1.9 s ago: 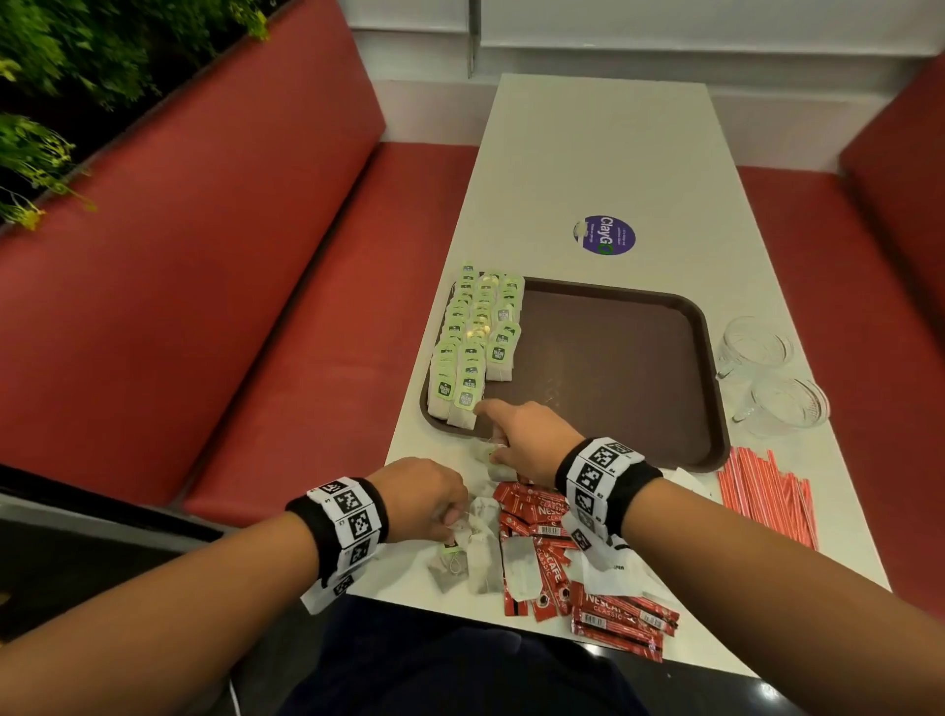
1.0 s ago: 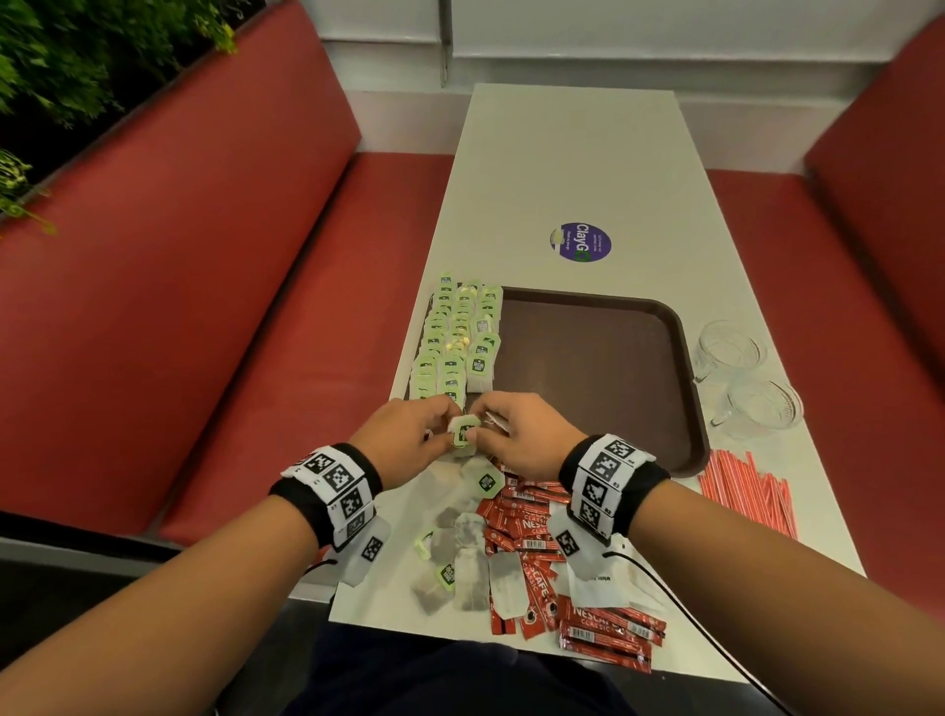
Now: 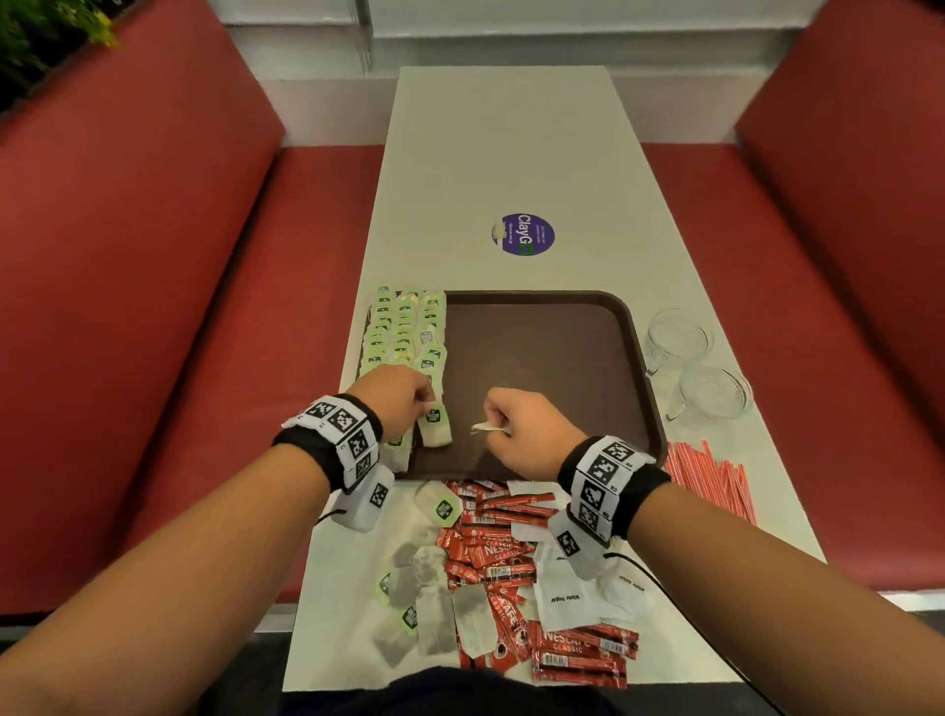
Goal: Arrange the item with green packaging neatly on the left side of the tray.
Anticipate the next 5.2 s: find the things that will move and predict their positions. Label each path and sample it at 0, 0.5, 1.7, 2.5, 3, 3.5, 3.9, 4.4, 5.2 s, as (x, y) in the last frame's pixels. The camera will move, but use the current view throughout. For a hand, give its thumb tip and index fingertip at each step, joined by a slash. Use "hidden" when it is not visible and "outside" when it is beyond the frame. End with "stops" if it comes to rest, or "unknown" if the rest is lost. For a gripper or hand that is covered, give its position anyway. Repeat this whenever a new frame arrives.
green-tagged tea bag: (489, 428) (485, 429) (427, 425) (432, 419) (425, 412) (425, 412) (425, 412) (425, 412) hidden
green-tagged tea bag: (439, 503) (439, 503) (439, 503) (439, 505) (473, 463) (477, 488) (479, 495) (473, 473) (482, 432)
green-tagged tea bag: hidden hidden hidden (424, 535) (424, 535) (424, 565) (414, 541) (434, 497) (456, 429)
left hand: (427, 403)/(427, 404) (433, 386)/(419, 379) (428, 408)/(429, 407) (447, 407)/(429, 392) (410, 458)/(423, 459) (413, 591)/(413, 567) (409, 556)/(404, 542) (428, 504)/(429, 496) (447, 425)/(447, 425)
right hand: (494, 436)/(501, 429) (492, 433)/(493, 433) (467, 490)/(459, 475) (444, 503)/(447, 502) (470, 474)/(477, 483) (471, 495)/(472, 486) (467, 513)/(452, 502) (436, 502)/(440, 490) (455, 443)/(460, 442)

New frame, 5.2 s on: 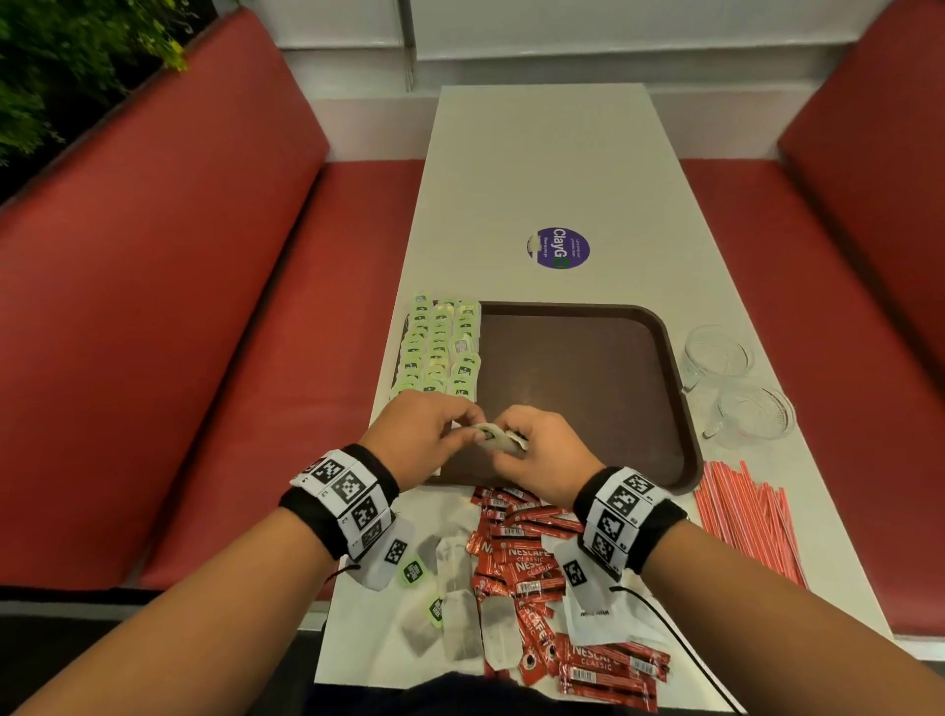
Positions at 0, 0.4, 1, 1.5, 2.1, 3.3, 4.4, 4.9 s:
green-tagged tea bag: (515, 440) (533, 420) (524, 425) (509, 425) (501, 436) (455, 449) (457, 432) (457, 436)
green-tagged tea bag: (490, 435) (461, 441) (467, 438) hidden hidden hidden hidden hidden
left hand: (482, 431)/(482, 431) (452, 424)/(455, 421) (473, 453)/(465, 432) (505, 415)/(492, 420) (470, 415)/(500, 425) (448, 437)/(452, 430) (452, 444)/(450, 426) (422, 583)/(405, 539)
right hand: (489, 449)/(494, 449) (524, 420)/(529, 410) (512, 426)/(512, 430) (500, 423)/(506, 434) (509, 433)/(495, 443) (504, 422)/(486, 418) (479, 401)/(470, 377) (447, 567)/(436, 532)

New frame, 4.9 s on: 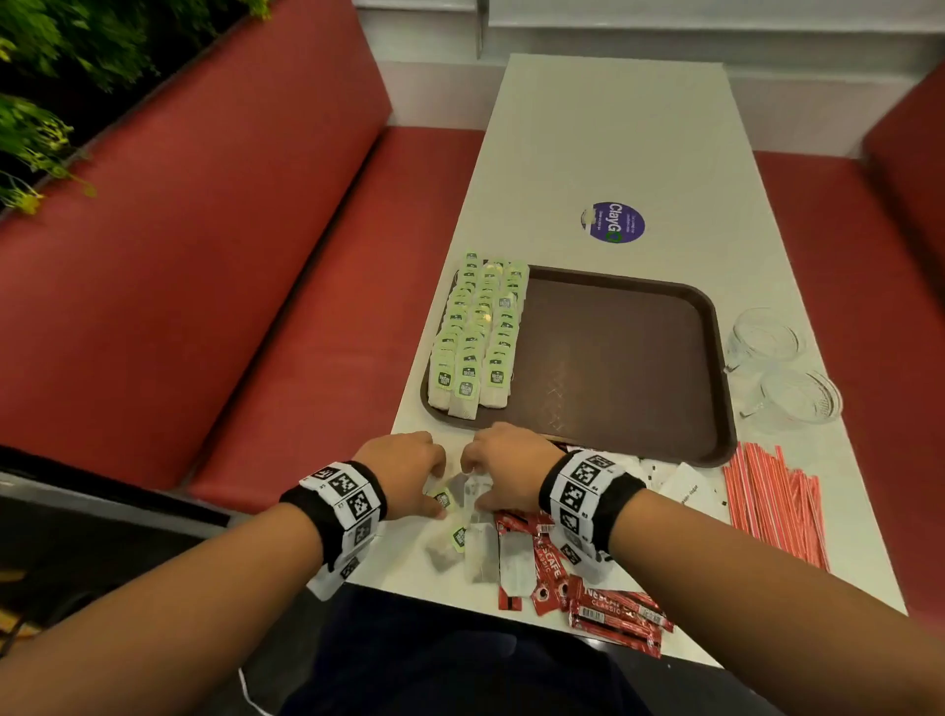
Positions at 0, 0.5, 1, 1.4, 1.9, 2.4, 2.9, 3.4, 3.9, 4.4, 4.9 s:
green-tagged tea bag: (442, 497) (438, 475) (465, 424) (492, 402) (494, 394) (498, 394) hidden hidden hidden hidden hidden
green-tagged tea bag: (477, 492) (469, 470) (506, 417) (518, 404) (535, 405) (538, 404) (527, 389) (495, 390) (500, 402) (495, 398) (490, 393)
left hand: (448, 512)/(436, 473) (439, 477)/(438, 460) (465, 415)/(467, 415) (496, 381)/(492, 386) (496, 375)/(498, 373) (496, 401)/(497, 388) (530, 380)/(519, 382) (495, 372)/(495, 371) (505, 409)/(506, 392) (503, 416)/(499, 402) (479, 492)/(462, 462)
right hand: (474, 501)/(465, 470) (480, 471)/(480, 468) (487, 423)/(498, 414) (498, 410)/(498, 402) (541, 398)/(536, 416) (536, 402)/(532, 404) (526, 383)/(525, 385) (527, 436)/(528, 423) (538, 436)/(534, 430) (522, 449)/(529, 435) (509, 571)/(491, 531)

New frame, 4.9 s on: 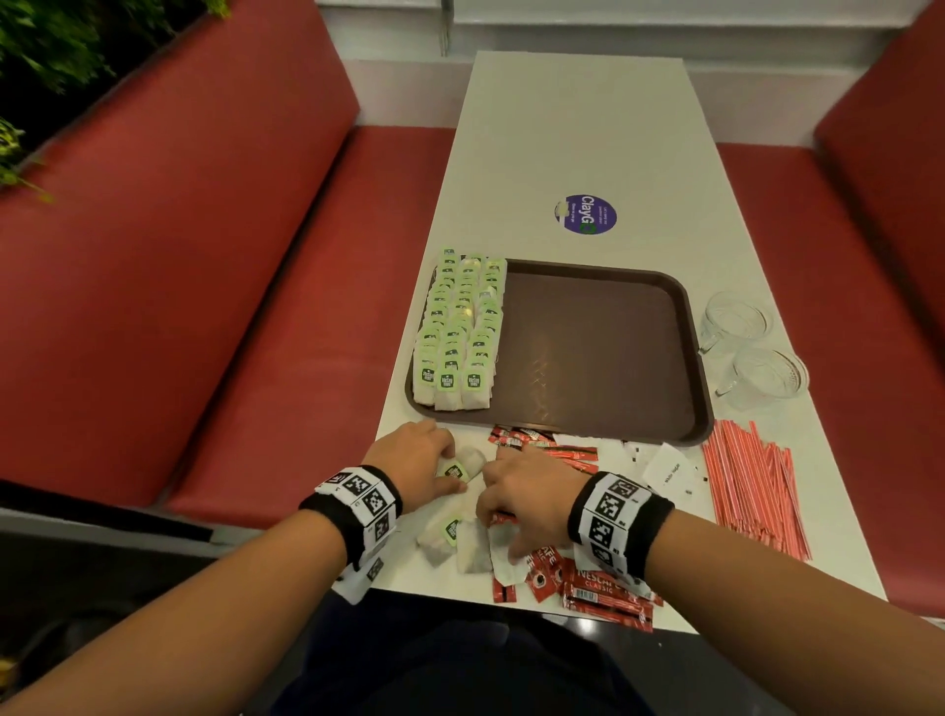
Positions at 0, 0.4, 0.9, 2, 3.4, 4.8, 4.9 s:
green-tagged tea bag: (462, 466) (460, 464) (472, 427) (477, 392) hidden hidden hidden
green-tagged tea bag: (506, 555) (493, 528) (510, 412) (526, 362) (480, 383) (475, 391) (475, 391)
green-tagged tea bag: (442, 536) (442, 536) (442, 536) (442, 536) (442, 536) (446, 517) (440, 513)
left hand: (469, 484)/(450, 457) (456, 470)/(446, 456) (466, 424)/(466, 418) (475, 374)/(477, 368) (476, 369)/(472, 372) (438, 549)/(427, 514) (429, 538)/(418, 514)
right hand: (502, 559)/(483, 522) (497, 519)/(492, 518) (538, 425)/(505, 395) (534, 369)/(522, 339) (508, 408)/(509, 399) (457, 539)/(468, 493) (460, 533)/(466, 493)

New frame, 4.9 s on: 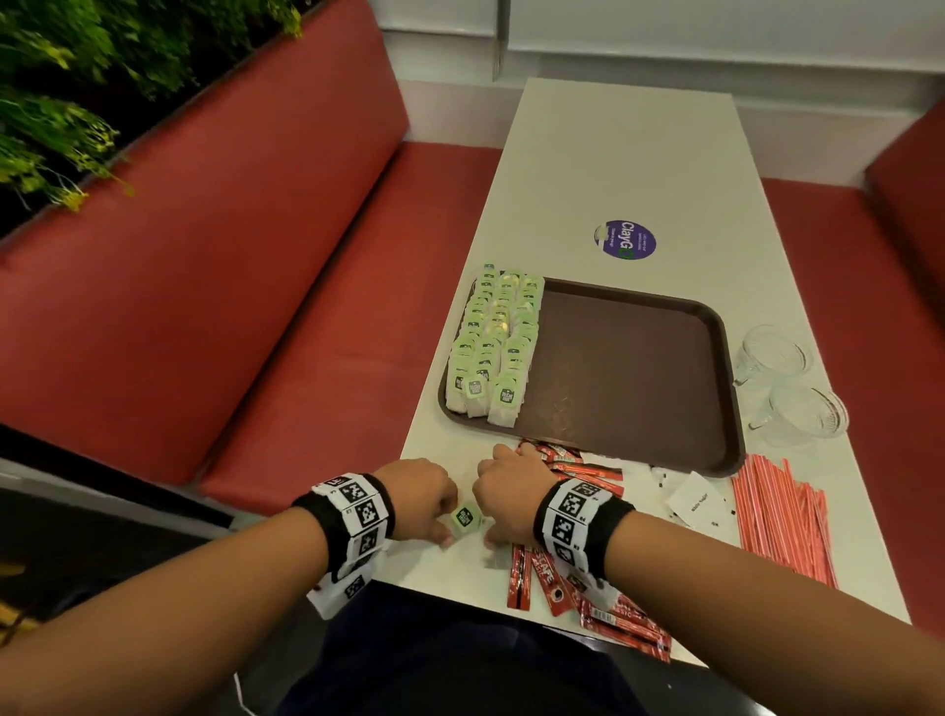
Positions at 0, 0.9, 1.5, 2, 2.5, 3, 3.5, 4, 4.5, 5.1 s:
green-tagged tea bag: (464, 518) (491, 406) (473, 398) (477, 398) stops
green-tagged tea bag: hidden hidden (528, 403) (521, 418) (506, 385) (458, 375) (462, 388) (462, 390) hidden hidden
left hand: (452, 542)/(442, 517) (497, 433)/(491, 401) (469, 379)/(473, 380) (468, 406)/(466, 386) (501, 368)/(491, 377) (456, 368)/(451, 366) (471, 408)/(456, 369) (476, 371)/(461, 362) (520, 312)/(500, 314) (544, 350)/(548, 351)
right hand: (482, 540)/(490, 502) (490, 414)/(500, 424) (514, 407)/(517, 400) (534, 416)/(513, 412) (512, 385)/(513, 385) (518, 375)/(517, 361) (524, 363)/(532, 340) (522, 353)/(534, 327) (527, 347)/(525, 314) (563, 375)/(557, 367)

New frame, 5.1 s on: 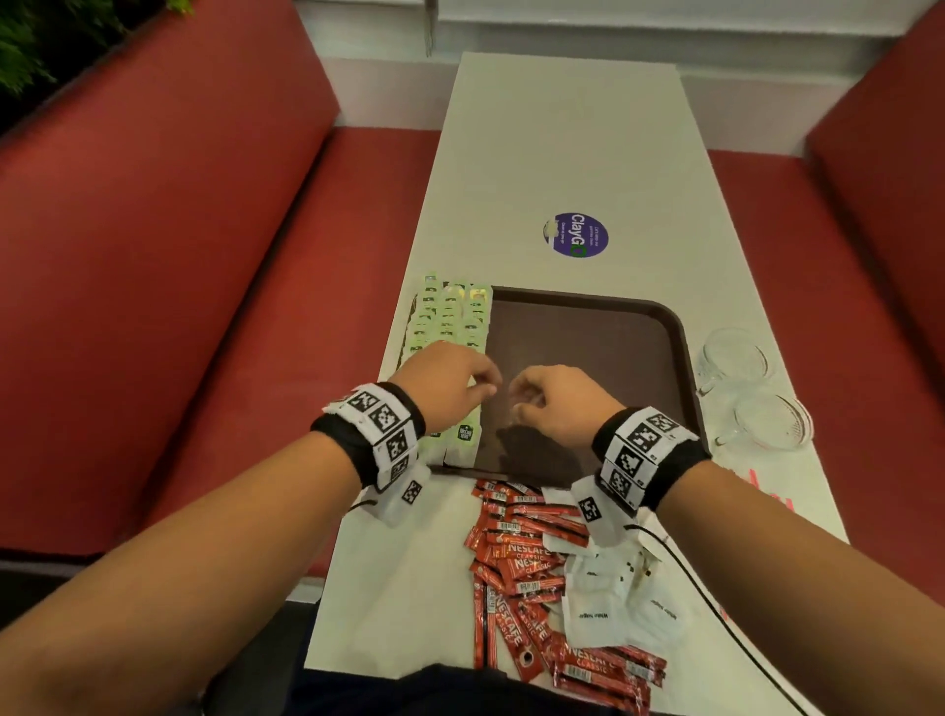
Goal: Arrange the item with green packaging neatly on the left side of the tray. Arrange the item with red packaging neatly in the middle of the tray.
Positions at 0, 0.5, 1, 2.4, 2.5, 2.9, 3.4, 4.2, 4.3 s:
red Nescafe stick sachet: hidden hidden (530, 498) (521, 317) (518, 320) (524, 327) (527, 309) (541, 303) (541, 303)
red Nescafe stick sachet: hidden hidden (559, 487) (588, 350) (577, 348) (578, 342) (577, 352) (559, 346) (557, 346)
left hand: (493, 384)/(498, 383) (529, 517)/(522, 496) (540, 519)/(520, 501) (499, 325)/(498, 318) (499, 325)/(499, 316) (508, 323)/(511, 315) (505, 304)/(515, 307) (544, 337)/(548, 339) (538, 341)/(542, 343)
right hand: (517, 409)/(510, 397) (544, 518)/(538, 500) (562, 490)/(565, 499) (587, 368)/(591, 359) (585, 361)/(588, 357) (582, 352)/(582, 348) (577, 356)/(577, 353) (560, 347)/(557, 351) (555, 348)/(554, 350)

